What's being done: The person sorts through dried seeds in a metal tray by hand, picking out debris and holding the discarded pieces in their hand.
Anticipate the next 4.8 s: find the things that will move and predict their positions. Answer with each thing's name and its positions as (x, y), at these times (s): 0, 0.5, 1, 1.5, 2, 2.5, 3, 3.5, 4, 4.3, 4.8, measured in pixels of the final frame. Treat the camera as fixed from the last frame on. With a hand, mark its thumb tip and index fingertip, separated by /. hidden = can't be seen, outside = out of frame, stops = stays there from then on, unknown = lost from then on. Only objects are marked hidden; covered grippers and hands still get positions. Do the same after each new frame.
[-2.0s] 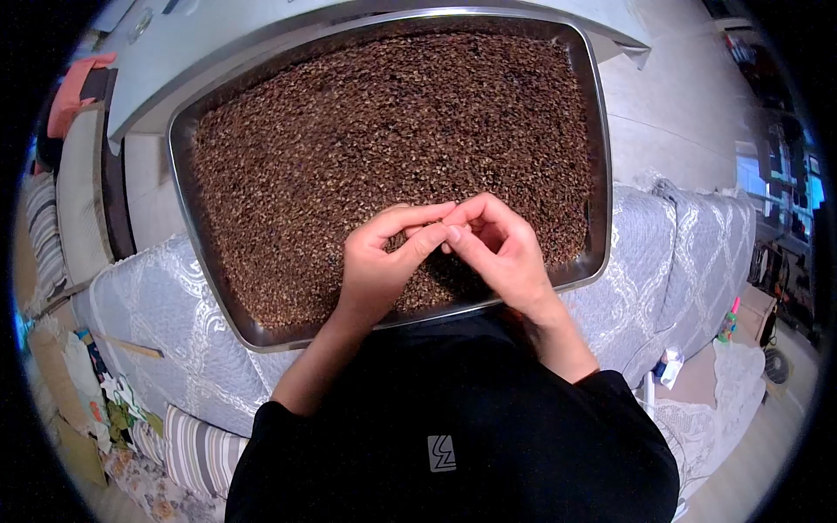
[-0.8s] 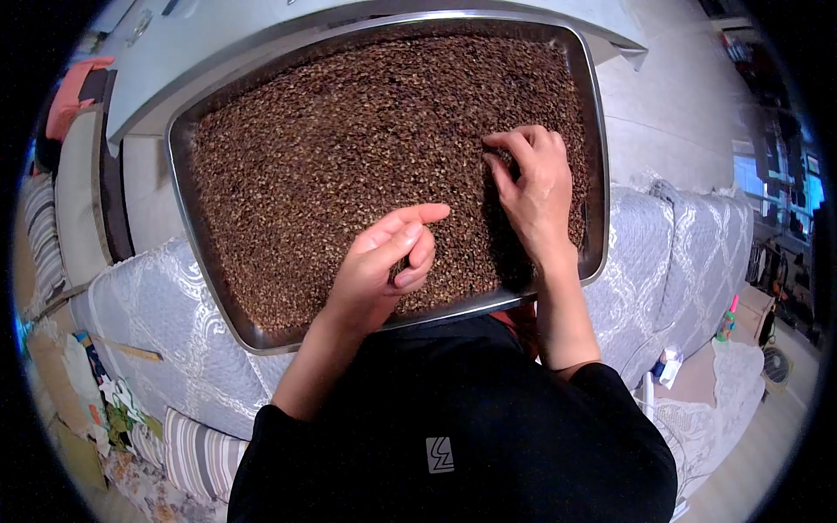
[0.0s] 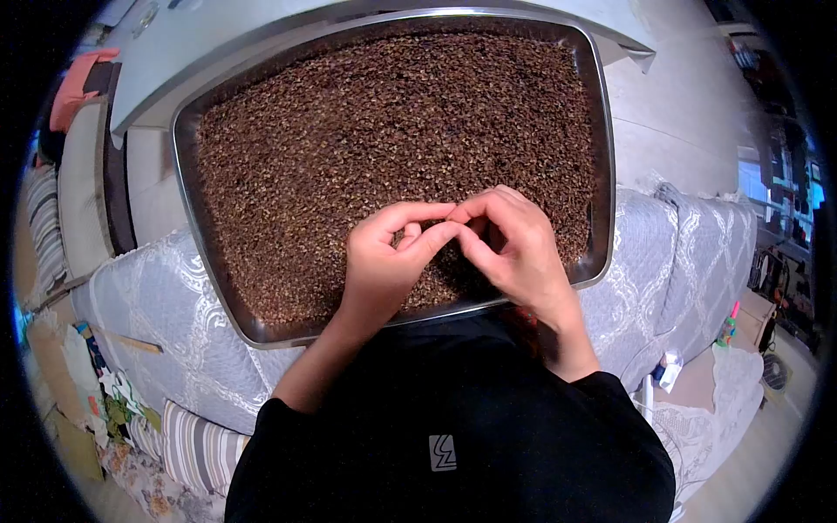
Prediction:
handful of dried stems and debris: (379, 257) (362, 252) (373, 261) hidden hidden hidden (356, 269) (364, 273) hidden hidden hidden
left hand: (445, 224)/(445, 210) (373, 201)/(381, 212) (370, 234)/(384, 249) (444, 226)/(449, 207) (415, 214)/(433, 216) (437, 248)/(433, 246) (350, 234)/(368, 264) (358, 211)/(374, 254) (441, 229)/(447, 221) (431, 234)/(433, 233) (431, 285)/(432, 283)
right hand: (461, 228)/(469, 219) (447, 252)/(454, 237) (521, 173)/(521, 162) (477, 207)/(484, 199) (450, 225)/(450, 212) (440, 232)/(443, 229) (475, 229)/(477, 212) (523, 195)/(530, 189) (462, 225)/(470, 219) (445, 236)/(454, 212) (444, 284)/(454, 275)

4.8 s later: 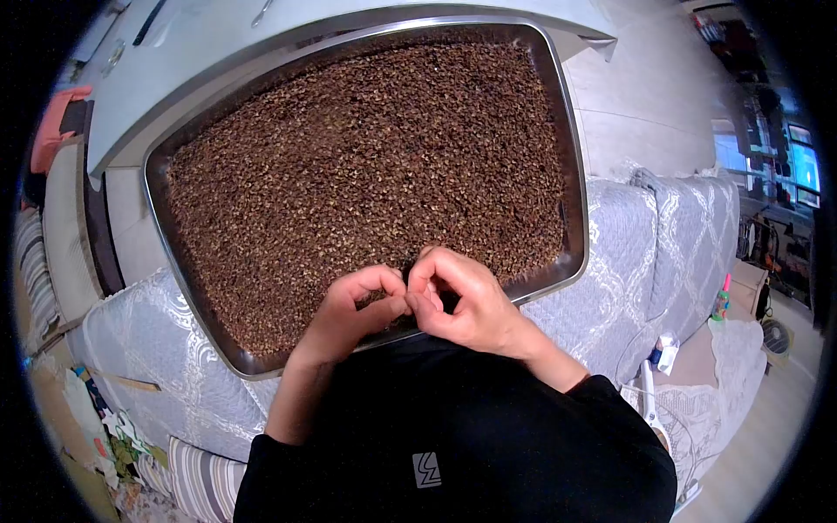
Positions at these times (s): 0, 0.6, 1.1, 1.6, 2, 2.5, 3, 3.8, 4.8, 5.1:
handful of dried stems and debris: hidden hidden hidden (332, 297) (352, 275) (342, 283) (330, 293) hidden (350, 258) (344, 268)
left hand: (403, 306)/(404, 303) (311, 284)/(319, 321) (330, 303)/(340, 322) (326, 250)/(341, 273) (346, 233)/(362, 244) (369, 232)/(377, 250) (331, 253)/(337, 275) (349, 231)/(385, 221) (385, 246)/(383, 245) (343, 225)/(356, 235)
right hand: (415, 304)/(422, 294) (468, 237)/(475, 229) (462, 220)/(467, 211) (402, 207)/(391, 198) (399, 251)/(391, 240) (387, 246)/(390, 236) (473, 155)/(475, 141) (442, 197)/(438, 165) (410, 245)/(407, 235) (412, 234)/(411, 226)

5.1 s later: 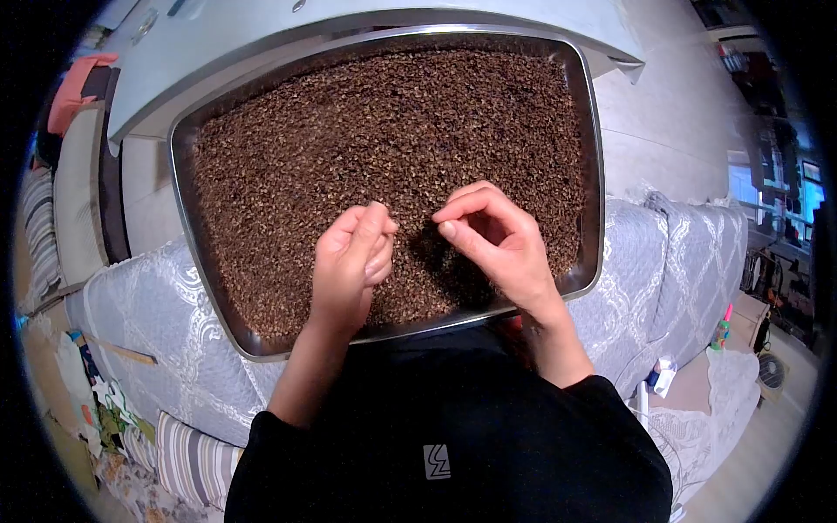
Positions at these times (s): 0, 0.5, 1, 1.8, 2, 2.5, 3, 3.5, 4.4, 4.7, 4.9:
handful of dried stems and debris: (373, 255) (362, 273) (348, 297) hidden hidden hidden hidden hidden hidden hidden hidden
left hand: (376, 212)/(387, 225) (412, 246)/(415, 249) (339, 269)/(348, 287) (372, 221)/(386, 262) (374, 230)/(399, 246) (314, 211)/(333, 193) (315, 217)/(334, 206) (323, 221)/(345, 212) (437, 253)/(436, 241) (365, 220)/(385, 253) (294, 204)/(292, 216)
right hand: (444, 229)/(444, 220) (428, 257)/(429, 242) (497, 158)/(508, 141) (485, 175)/(469, 179) (473, 198)/(471, 189) (431, 246)/(433, 190) (522, 188)/(511, 167) (538, 220)/(545, 204) (529, 190)/(481, 184) (491, 228)/(483, 213) (535, 225)/(535, 216)

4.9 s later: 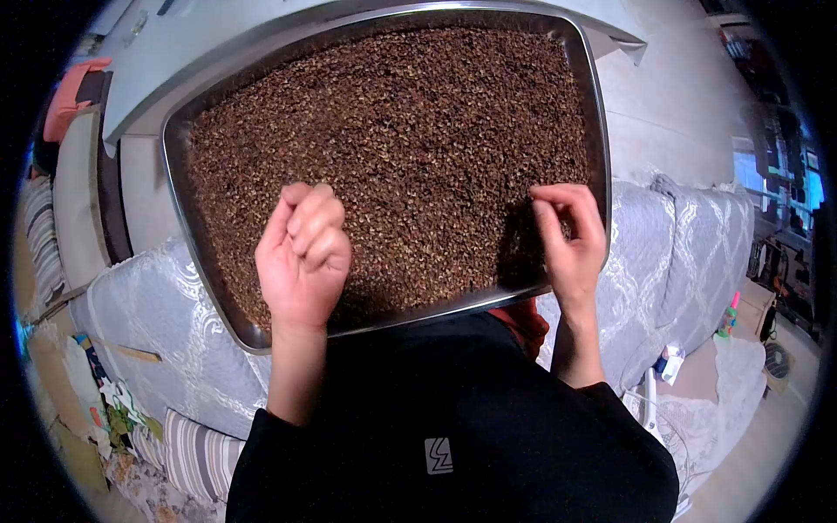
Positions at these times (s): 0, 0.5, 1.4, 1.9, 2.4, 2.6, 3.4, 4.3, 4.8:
left hand: (286, 190)/(282, 202) (318, 191)/(314, 178) (369, 208)/(392, 222) (399, 207)/(409, 211) (412, 222)/(418, 211) (410, 218)/(420, 216) (417, 233)/(415, 240) (397, 223)/(407, 235) (309, 195)/(308, 177)
right hand: (540, 205)/(539, 195) (468, 207)/(474, 195) (486, 201)/(492, 179) (465, 214)/(467, 193) (437, 241)/(432, 214) (439, 252)/(432, 224) (444, 241)/(451, 235) (446, 248)/(440, 232) (512, 200)/(519, 206)

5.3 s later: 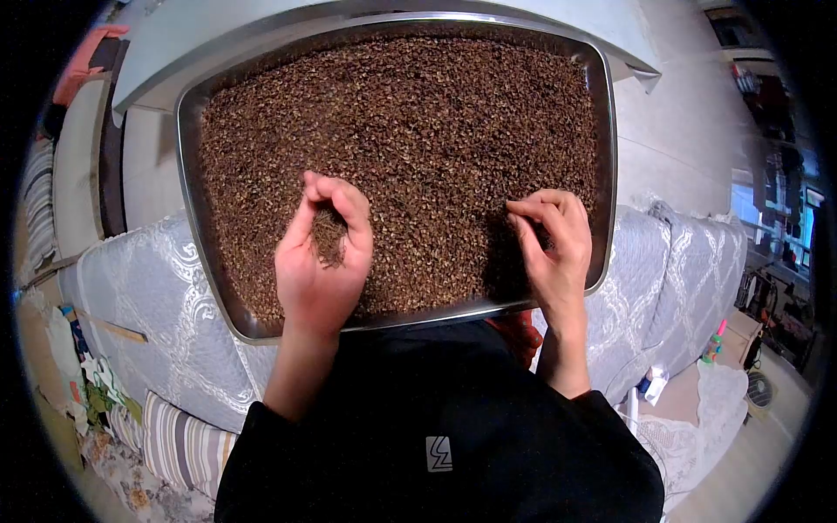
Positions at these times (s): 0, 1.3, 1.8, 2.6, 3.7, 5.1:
handful of dried stems and debris: (328, 237) hidden hidden (318, 274) hidden hidden
left hand: (306, 187)/(306, 172) (437, 243)/(439, 244) (436, 249)/(426, 251) (311, 235)/(325, 264) (425, 226)/(426, 231) (397, 225)/(415, 220)
right hand: (518, 217)/(519, 205) (451, 245)/(450, 233) (448, 262)/(456, 254) (417, 210)/(419, 200) (436, 237)/(442, 216) (451, 224)/(450, 220)

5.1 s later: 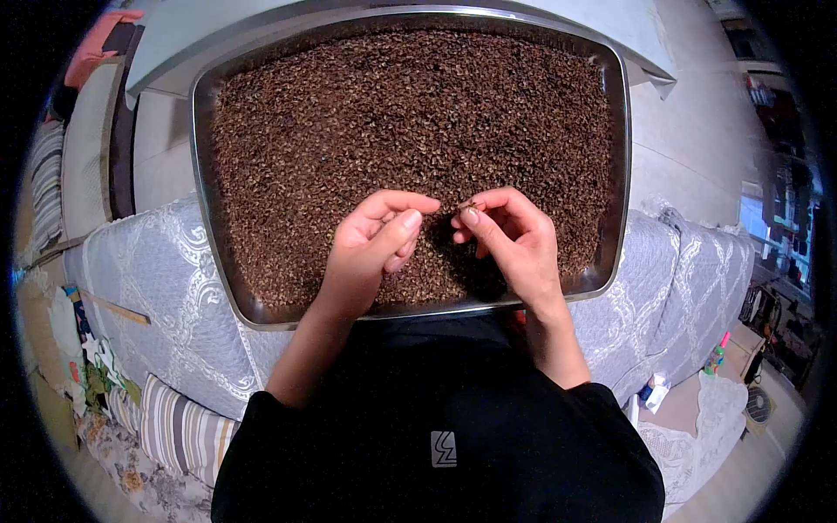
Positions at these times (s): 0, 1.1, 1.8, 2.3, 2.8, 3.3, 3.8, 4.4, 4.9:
handful of dried stems and debris: hidden hidden (401, 248) (395, 253) (388, 259) (414, 268) (405, 257) hidden hidden
left hand: (411, 213)/(429, 210) (438, 218)/(445, 224) (418, 207)/(431, 222) (440, 231)/(444, 240) (395, 228)/(406, 240) (435, 223)/(441, 252) (420, 210)/(419, 238) (433, 221)/(466, 224) (468, 245)/(481, 233)
right hand: (466, 215)/(465, 212) (454, 236)/(456, 237) (480, 230)/(491, 229) (455, 240)/(465, 233) (488, 224)/(491, 221) (478, 250)/(490, 244) (544, 237)/(554, 233) (548, 222)/(545, 217) (515, 239)/(496, 211)

